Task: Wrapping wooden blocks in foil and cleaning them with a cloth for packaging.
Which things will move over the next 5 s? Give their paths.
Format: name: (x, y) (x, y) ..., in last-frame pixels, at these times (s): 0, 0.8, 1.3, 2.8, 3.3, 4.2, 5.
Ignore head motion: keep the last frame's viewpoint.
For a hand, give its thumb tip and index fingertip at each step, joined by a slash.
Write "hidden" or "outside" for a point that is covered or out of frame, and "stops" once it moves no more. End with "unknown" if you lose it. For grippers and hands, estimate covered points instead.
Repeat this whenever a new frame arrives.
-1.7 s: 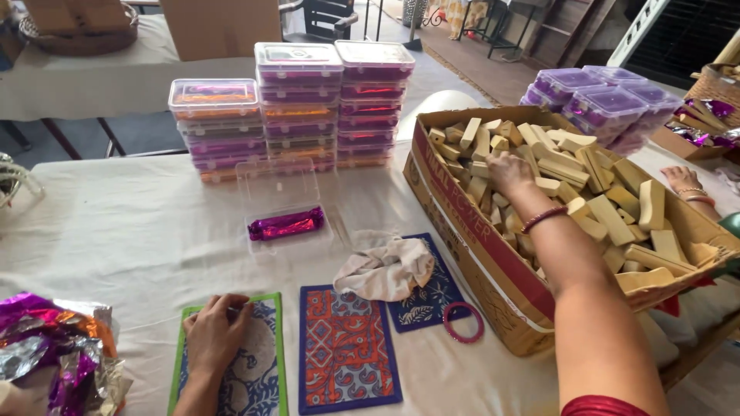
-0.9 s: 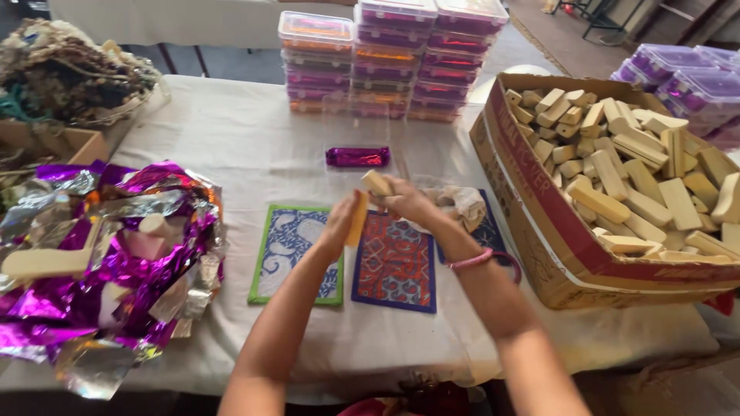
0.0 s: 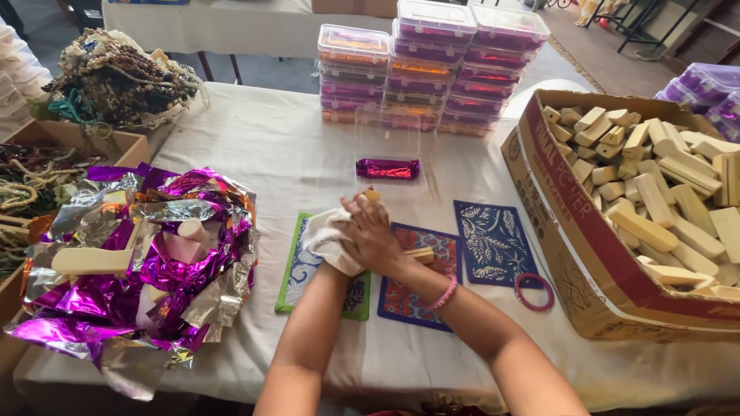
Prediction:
white cloth: (330, 237) (386, 204) (368, 197) (369, 218) (359, 234) (403, 202) (437, 195)
grooved wooden block: (370, 199) (373, 240) (374, 239) hidden hidden (392, 242) (394, 219)
left hand: (361, 199)/(368, 192) (379, 214)/(390, 204) (371, 210)/(379, 206) (381, 213)/(392, 206) (383, 218)/(390, 207) (399, 226)/(411, 230) (387, 222)/(388, 210)
right hand: (340, 239)/(335, 220) (399, 199)/(401, 192) (373, 218)/(367, 202) (356, 261)/(359, 233) (358, 266)/(359, 243) (413, 209)/(414, 199) (451, 195)/(448, 189)

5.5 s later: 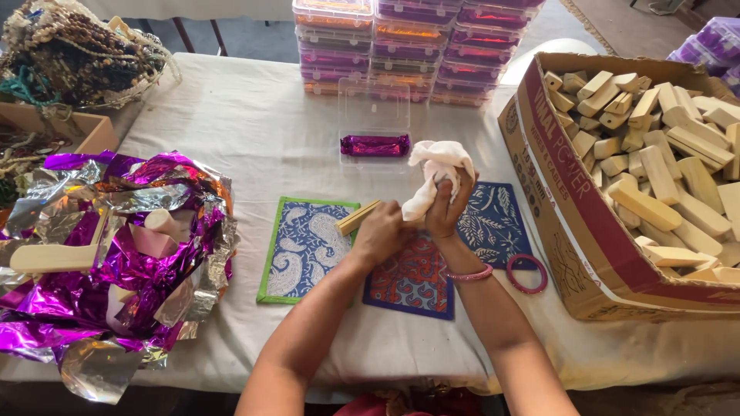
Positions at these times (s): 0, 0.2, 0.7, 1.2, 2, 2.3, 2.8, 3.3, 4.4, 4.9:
white cloth: (437, 171) (412, 178) (399, 180) (393, 221) (426, 194) (384, 202) (374, 235) (372, 210) (373, 206) (393, 207)
grooved wooden block: (400, 200) (392, 188) (385, 218) (387, 214) (389, 207) (387, 203) (385, 195) (383, 188) (383, 188) (374, 213)
left hand: (412, 228)/(411, 207) (388, 195)/(387, 181) (388, 195)/(398, 192) (389, 205)/(402, 198) (386, 195)/(399, 188) (373, 196)/(390, 196) (376, 199)/(390, 194) (376, 200)/(386, 191) (371, 201)/(382, 193) (375, 197)/(388, 193)
right hand: (446, 182)/(457, 163) (409, 200)/(424, 174) (406, 186)/(411, 170) (386, 216)/(394, 197) (421, 188)/(444, 173) (369, 220)/(372, 192) (369, 230)/(368, 217) (365, 219)/(373, 198) (376, 213)/(376, 193) (390, 196)/(396, 193)

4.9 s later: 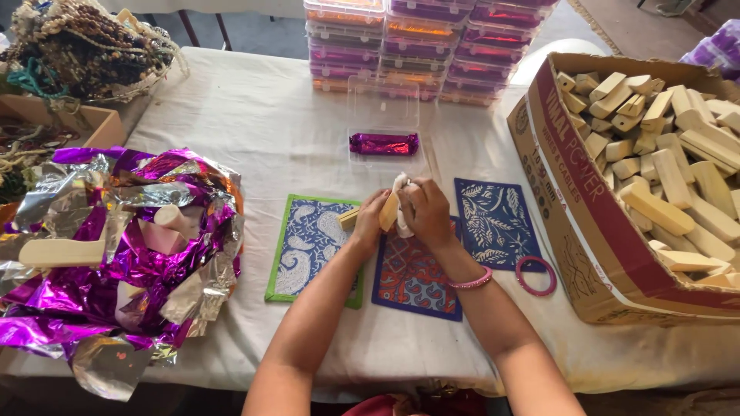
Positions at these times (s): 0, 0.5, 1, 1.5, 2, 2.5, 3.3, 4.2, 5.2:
white cloth: (402, 203) (385, 209) (406, 202) (416, 200) (390, 202) (391, 204) (406, 202) (391, 201) (410, 201)
grooved wooden block: (390, 209) (399, 194) (393, 213) (402, 213) (402, 189) (403, 190) (393, 215) (398, 198) (396, 210)
right hand: (400, 193)/(406, 189) (384, 219)/(388, 212) (404, 193)/(412, 184) (418, 191)/(420, 185) (389, 212)/(390, 206) (390, 216)/(391, 206) (402, 202)/(407, 194) (391, 211)/(393, 202) (408, 191)/(412, 185)

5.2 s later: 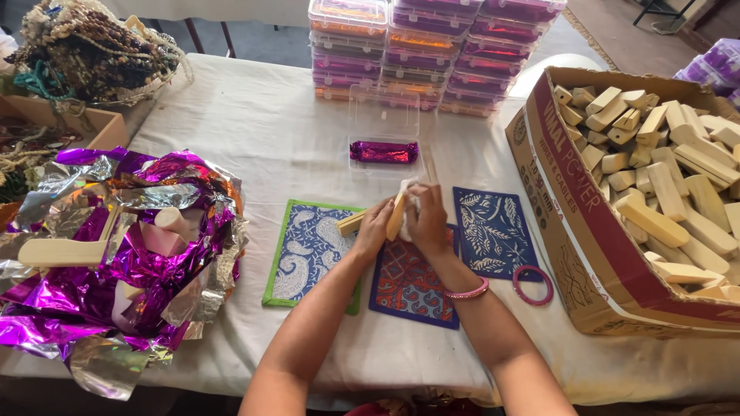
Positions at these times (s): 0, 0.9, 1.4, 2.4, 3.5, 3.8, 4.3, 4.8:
white cloth: (409, 206) (401, 211) (412, 212) (415, 210) (389, 210) (416, 207) (413, 207) (409, 206)
grooved wooden block: (395, 215) (391, 208) (396, 211) (396, 211) (401, 195) (396, 208) (396, 208) (393, 219)
right hand: (408, 196)/(412, 190) (395, 207)/(400, 198) (408, 204)/(410, 195) (413, 198)/(417, 190) (388, 220)/(389, 208) (417, 193)/(423, 188) (412, 199)/(418, 192) (409, 207)/(412, 200)

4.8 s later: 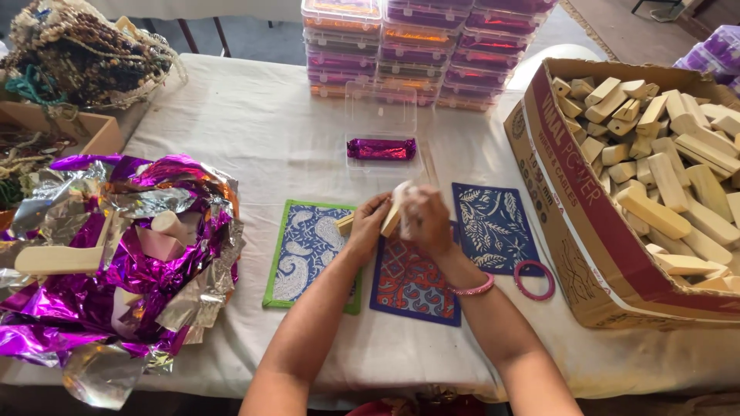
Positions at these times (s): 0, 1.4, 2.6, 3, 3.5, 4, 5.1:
white cloth: (406, 206) (413, 204) (382, 212) (409, 219) (412, 219) (418, 220) (408, 207)
left hand: (391, 204)/(400, 195) (396, 203)/(404, 204) (380, 203)/(393, 197) (395, 204)/(401, 204) (397, 205)/(402, 195) (403, 212)/(409, 204) (379, 193)/(389, 183)
right hand: (407, 206)/(409, 200) (413, 195)/(419, 185) (383, 223)/(380, 212) (411, 192)/(408, 194) (411, 192)/(411, 192) (413, 190)/(408, 196) (412, 199)/(425, 181)

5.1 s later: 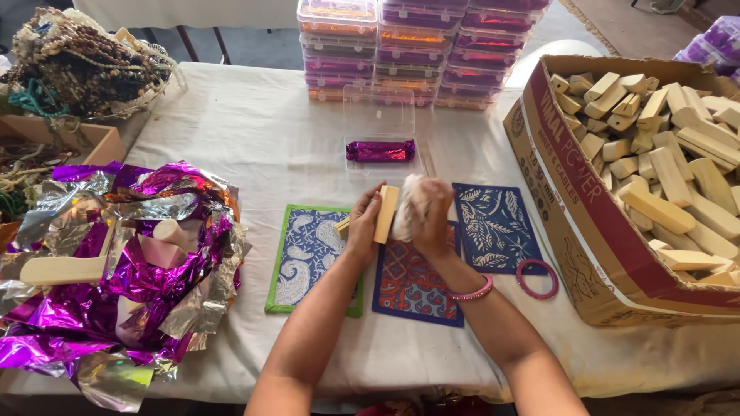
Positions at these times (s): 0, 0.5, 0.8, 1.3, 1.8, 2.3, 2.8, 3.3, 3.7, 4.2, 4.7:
white cloth: (408, 208) (410, 205) (371, 222) (386, 214) (386, 218) (392, 211) (388, 214) (384, 220) (430, 198) (397, 208) (381, 224)
grooved wooden block: (342, 226) (342, 226) (342, 226) (342, 226) (342, 226) (342, 226) (342, 226) (342, 226) (342, 226) (372, 198) (391, 203)
grooved wooden block: (385, 214) (393, 231) (388, 201) (380, 229) (387, 213) (384, 231) (383, 231) (388, 205) (399, 229) (392, 237) hidden
left hand: (379, 194)/(389, 184) (400, 210)/(408, 205) (379, 199)/(391, 196) (378, 201)/(390, 193) (379, 204)/(388, 194) (387, 204)/(399, 194) (385, 203)/(395, 193) (379, 200)/(390, 191) (396, 212)/(396, 194) (382, 206)/(373, 187) (388, 206)/(395, 186)
right hand: (412, 200)/(425, 181) (407, 202)/(417, 185) (372, 239)/(369, 222) (379, 224)/(380, 204) (386, 226)/(381, 208) (389, 215)/(394, 200) (389, 223)/(389, 208) (381, 224)/(379, 211) (432, 184)/(438, 178) (401, 206)/(406, 194) (382, 231)/(377, 217)

